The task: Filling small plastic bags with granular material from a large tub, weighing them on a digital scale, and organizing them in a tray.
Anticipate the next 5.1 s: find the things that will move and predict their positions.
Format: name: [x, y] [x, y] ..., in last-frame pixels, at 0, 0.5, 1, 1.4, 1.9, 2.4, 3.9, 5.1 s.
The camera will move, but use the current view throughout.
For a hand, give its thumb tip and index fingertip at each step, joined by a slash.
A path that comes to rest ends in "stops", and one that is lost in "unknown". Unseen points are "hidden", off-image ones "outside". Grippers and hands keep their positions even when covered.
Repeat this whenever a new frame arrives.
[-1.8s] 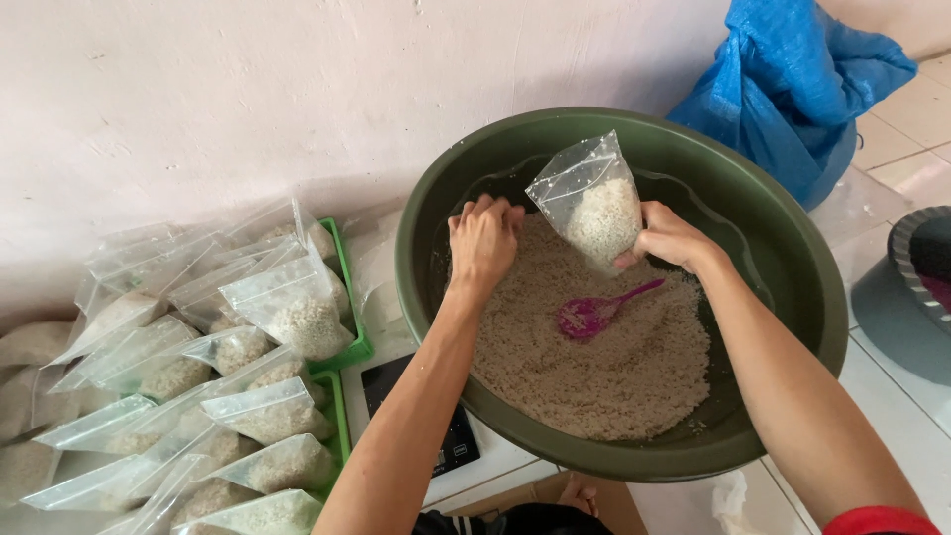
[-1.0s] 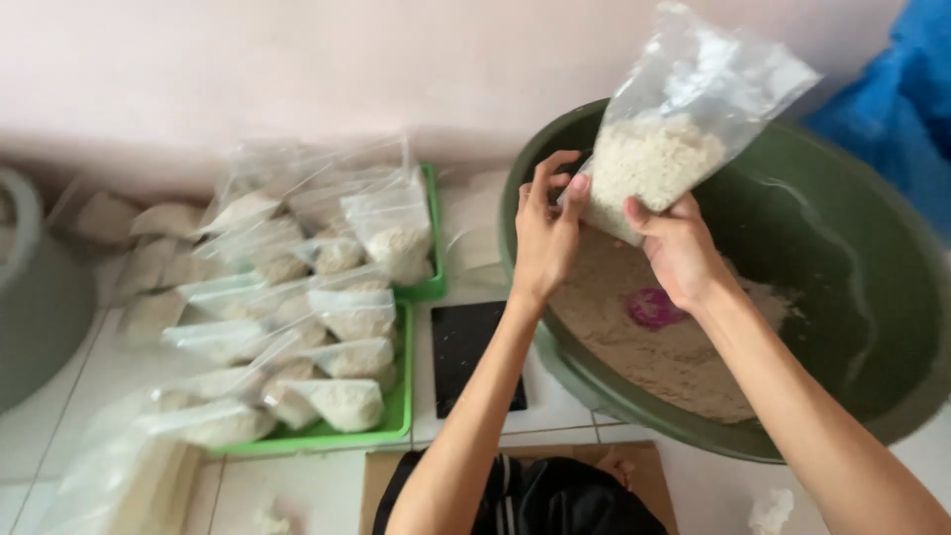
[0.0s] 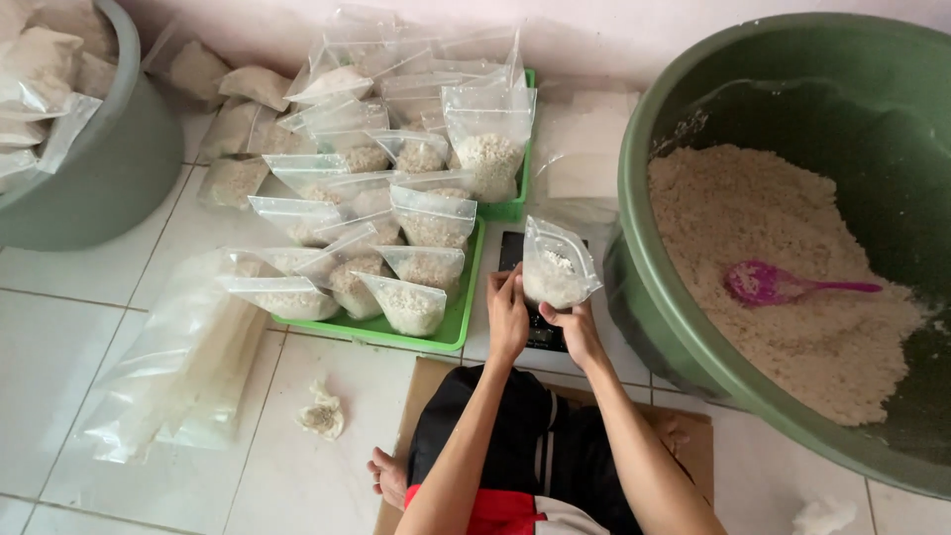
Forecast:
clear zip bag of grains: [557, 267] [564, 271] [565, 268] [554, 275] [549, 266] [555, 264] [549, 281] [544, 282]
left hand: [518, 279]/[523, 264] [519, 288]/[527, 271] [519, 300]/[522, 280] [511, 306]/[514, 274] [509, 307]/[512, 275] [510, 302]/[505, 280] [507, 314]/[514, 281] [503, 311]/[510, 282]
right hand: [530, 306]/[555, 273] [533, 315]/[549, 289] [539, 319]/[563, 276] [551, 318]/[560, 283] [542, 321]/[560, 263] [541, 310]/[566, 273] [540, 314]/[558, 279] [552, 323]/[578, 263]

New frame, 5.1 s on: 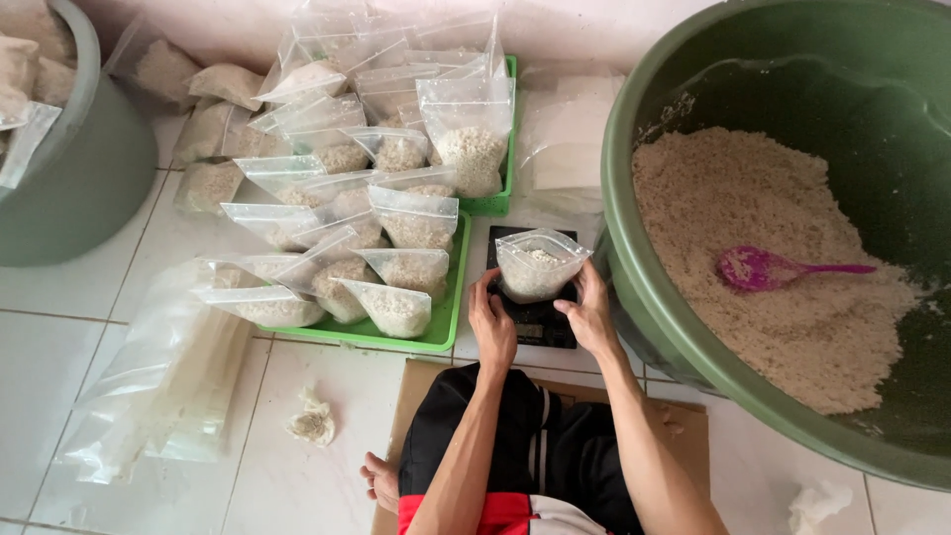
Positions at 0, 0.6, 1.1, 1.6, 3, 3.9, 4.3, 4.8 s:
clear zip bag of grains: [536, 266] [534, 257] [515, 253] [791, 38] [777, 111] [790, 111] [785, 97] [811, 87]
magenta plastic scoop: [773, 269] [773, 269] [773, 269] [773, 269] [804, 229] [930, 38] [842, 191] [770, 241]
left hand: [495, 299]/[501, 269] [589, 278]/[490, 234] [548, 254]/[498, 232] [829, 117]/outside [759, 165]/[740, 98] [768, 170]/[745, 104] [774, 152]/[754, 83] [887, 124]/[837, 46]
right hand: [547, 308]/[571, 245] [551, 304]/[557, 259] [598, 383]/[573, 320] [838, 205]/[839, 180] [871, 247]/[882, 259] outside [920, 209]/[901, 225] [737, 215]/[742, 136]

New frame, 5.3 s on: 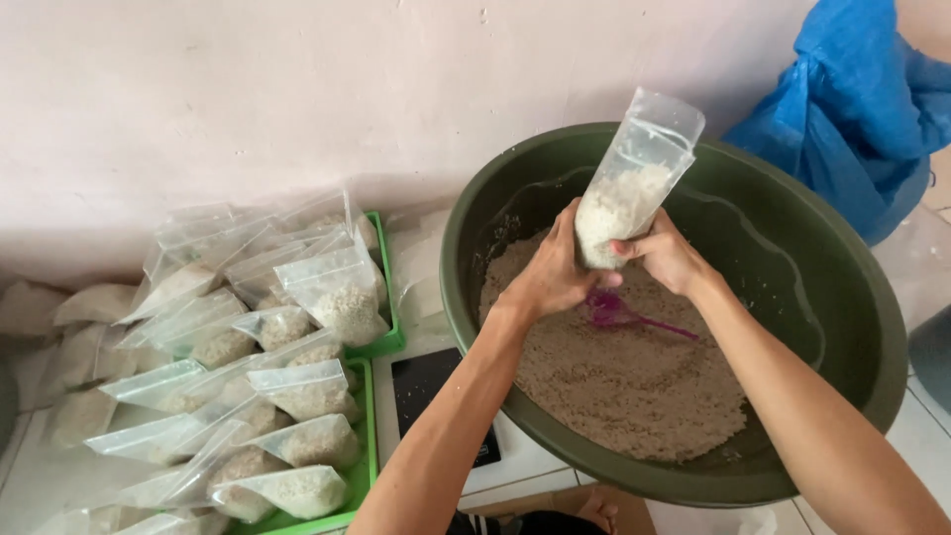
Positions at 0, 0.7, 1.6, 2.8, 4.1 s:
clear zip bag of grains: [633, 181] [634, 141] [431, 377] [447, 367] [439, 397]
left hand: [627, 283]/[588, 200] [598, 238]/[575, 180] [419, 421]/[414, 377] [413, 413]/[411, 376] [404, 391]/[406, 388]
right hand: [609, 250]/[605, 202] [601, 229]/[608, 178] [437, 417]/[449, 377] [467, 414]/[465, 350] [463, 372]/[468, 369]

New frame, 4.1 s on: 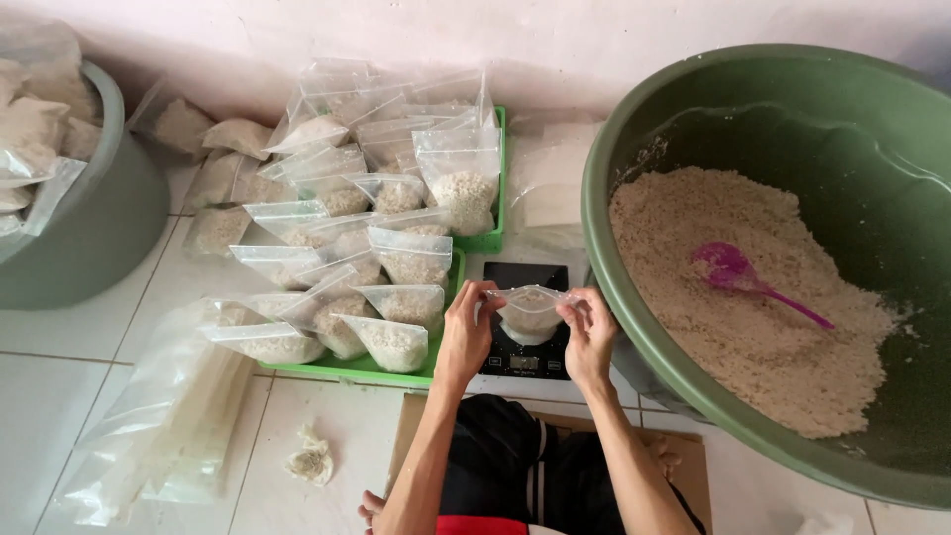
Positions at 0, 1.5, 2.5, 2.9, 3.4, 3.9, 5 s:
clear zip bag of grains: [529, 314] [526, 332] [524, 333] [521, 333] [530, 330] [533, 287] [315, 129]
left hand: [499, 297]/[501, 294] [495, 307]/[504, 300] [525, 317]/[526, 299] [523, 312]/[524, 295] [523, 312]/[528, 295] [529, 275]/[500, 213] [358, 175]/[294, 152]
right hand: [556, 297]/[562, 296] [546, 301]/[546, 304] [528, 309]/[530, 308] [536, 313]/[544, 307] [516, 343]/[529, 314] [526, 333]/[528, 313] [507, 364]/[498, 351]

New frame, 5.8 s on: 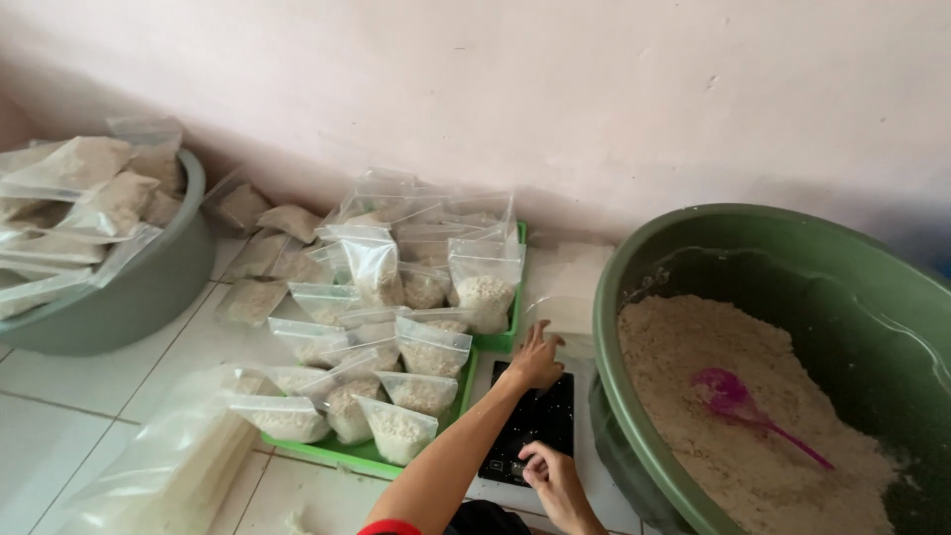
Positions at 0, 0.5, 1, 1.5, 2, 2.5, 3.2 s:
empty clear zip bag: hidden hidden [547, 297] [546, 304] [551, 358] [525, 396] [519, 403]
left hand: [556, 367]/[560, 343] [554, 365]/[563, 334] [541, 334]/[531, 319] [549, 337]/[548, 335] [513, 395]/[516, 394] [482, 405]/[504, 396] [566, 471]/[480, 371]
right hand: [528, 475]/[520, 464] [518, 478]/[510, 466] [524, 468]/[518, 458] [532, 466]/[524, 455] [573, 420]/[567, 413] [536, 438]/[539, 408] [559, 416]/[527, 406]

